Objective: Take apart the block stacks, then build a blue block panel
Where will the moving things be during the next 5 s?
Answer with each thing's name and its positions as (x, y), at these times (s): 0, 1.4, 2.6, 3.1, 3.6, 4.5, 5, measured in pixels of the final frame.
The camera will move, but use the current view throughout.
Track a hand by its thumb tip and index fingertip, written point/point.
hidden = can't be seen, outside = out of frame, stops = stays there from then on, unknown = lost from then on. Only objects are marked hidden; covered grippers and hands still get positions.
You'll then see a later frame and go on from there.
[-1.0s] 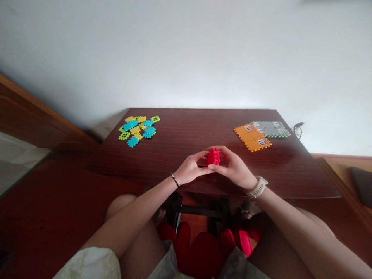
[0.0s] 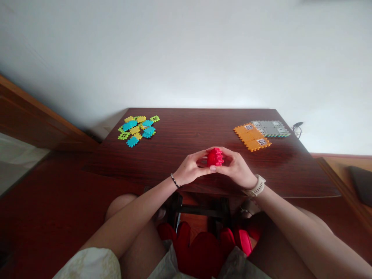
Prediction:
stack of red tiles: (216, 157) (218, 157) (229, 155) (222, 157) (219, 156) (215, 156) (212, 160)
small bunch of red tiles: hidden (211, 160) (191, 147) (153, 139) (145, 135) (129, 130) (141, 123)
left hand: (217, 172)/(217, 152) (218, 172)/(215, 157) (197, 154)/(194, 142) (159, 141)/(154, 136) (152, 134)/(146, 130) (137, 127)/(130, 124) (165, 123)/(164, 121)
right hand: (209, 170)/(207, 152) (211, 169)/(209, 150) (220, 166)/(217, 147) (214, 167)/(212, 149) (211, 167)/(210, 149) (210, 165)/(208, 150) (208, 166)/(203, 156)

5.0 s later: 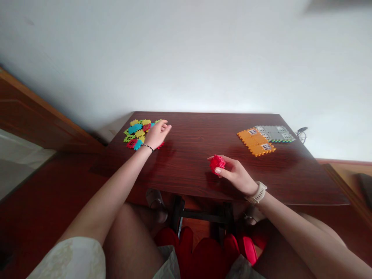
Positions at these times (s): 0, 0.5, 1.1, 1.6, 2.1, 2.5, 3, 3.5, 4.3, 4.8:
stack of red tiles: (217, 164) (215, 168) (199, 158) (163, 125) (146, 119) (134, 114) (156, 119) stops
orange tile panel: (256, 142) (256, 142) (256, 142) (256, 142) (256, 142) (256, 142) (256, 142) (254, 141) (246, 141) (213, 167)
left hand: (170, 127)/(168, 125) (218, 177)/(218, 159) (199, 161)/(198, 148) (167, 126)/(162, 125) unknown
right hand: (212, 170)/(208, 161) (209, 176)/(210, 168) (208, 176)/(207, 158) (210, 174)/(210, 161) (212, 174)/(210, 162) (212, 169)/(211, 156) (212, 168)/(210, 157) (245, 147)/(258, 131) (243, 150)/(257, 129) (222, 179)/(220, 148)

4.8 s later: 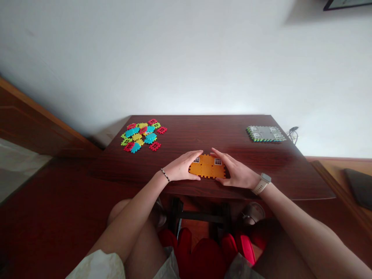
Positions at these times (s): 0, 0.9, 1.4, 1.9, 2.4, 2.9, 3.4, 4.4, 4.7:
orange tile panel: (208, 167) (218, 166) (208, 169) (208, 170) (224, 166) (200, 166) (200, 167) (210, 170) (208, 169)
left hand: (199, 179)/(204, 151) (191, 175)/(194, 151) (206, 181)/(211, 156) (205, 180)/(212, 158) (204, 185)/(206, 152) (200, 182)/(197, 146) (208, 174)/(196, 152) (208, 179)/(211, 154) (204, 176)/(208, 158)
right hand: (217, 178)/(213, 148) (222, 177)/(220, 148) (212, 178)/(208, 149) (212, 179)/(207, 150) (221, 176)/(220, 147) (198, 181)/(197, 147) (202, 178)/(199, 148) (212, 178)/(208, 151) (211, 177)/(207, 153)

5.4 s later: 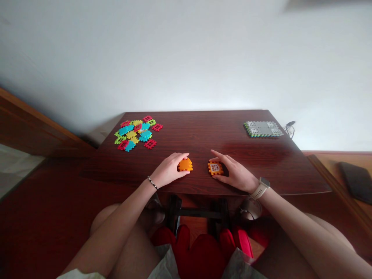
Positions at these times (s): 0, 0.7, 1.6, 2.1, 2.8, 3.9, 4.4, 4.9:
orange tile panel: (215, 168) (217, 167) (187, 154) (137, 142) (132, 142) (129, 128) (137, 122) (146, 117)
left hand: (188, 171)/(191, 155) (220, 174)/(222, 156) (188, 159)/(188, 143) (144, 144)/(136, 137) (141, 142)/(131, 136) (133, 127)/(130, 128) (143, 126)/(140, 122) (154, 118)/(148, 120)
right hand: (214, 176)/(211, 150) (223, 171)/(225, 141) (230, 156)/(228, 137) (219, 156)/(217, 140) (219, 155)/(216, 140) (218, 154)/(213, 139) (217, 153)/(212, 139) (216, 152)/(211, 139)

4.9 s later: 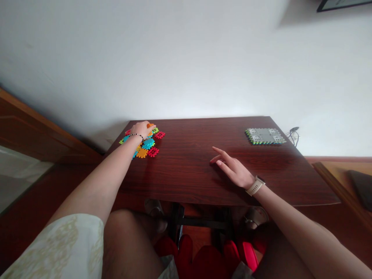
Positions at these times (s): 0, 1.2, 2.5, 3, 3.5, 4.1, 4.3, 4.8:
orange tile panel: (150, 126) (135, 134) stops
gray window tile panel: (265, 136) (265, 136) (256, 138) (218, 156) (204, 171) (207, 174) stops
left hand: (158, 127)/(152, 128) (128, 125)/(129, 126) (180, 156)/(185, 155) (185, 162)/(188, 157) (199, 187)/(200, 159) (199, 187)/(204, 162) (196, 187)/(202, 163) (199, 186)/(202, 159)
right hand: (217, 161)/(212, 148) (226, 154)/(225, 140) (259, 144)/(254, 140) (223, 165)/(214, 162) (212, 182)/(205, 166) (212, 185)/(207, 161) (213, 185)/(207, 162) (209, 187)/(206, 158)

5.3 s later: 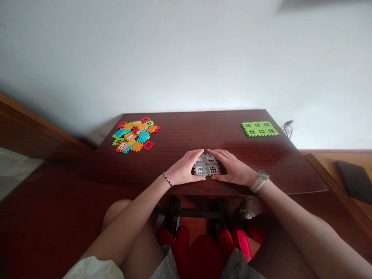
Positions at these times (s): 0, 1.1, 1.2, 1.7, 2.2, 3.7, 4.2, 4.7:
gray window tile panel: (206, 165) (206, 167) (207, 167) (206, 167) (217, 163) (201, 164) (203, 166) (204, 167)
left hand: (204, 179)/(206, 150) (203, 180)/(208, 152) (203, 180)/(208, 152) (203, 180)/(208, 154) (204, 185)/(205, 150) (200, 180)/(196, 150) (197, 175)/(202, 154) (198, 173)/(202, 158)
right hand: (212, 177)/(208, 149) (213, 178)/(205, 152) (213, 178)/(206, 153) (214, 178)/(207, 155) (219, 174)/(215, 147) (201, 180)/(200, 149) (205, 174)/(201, 149) (206, 173)/(201, 150)

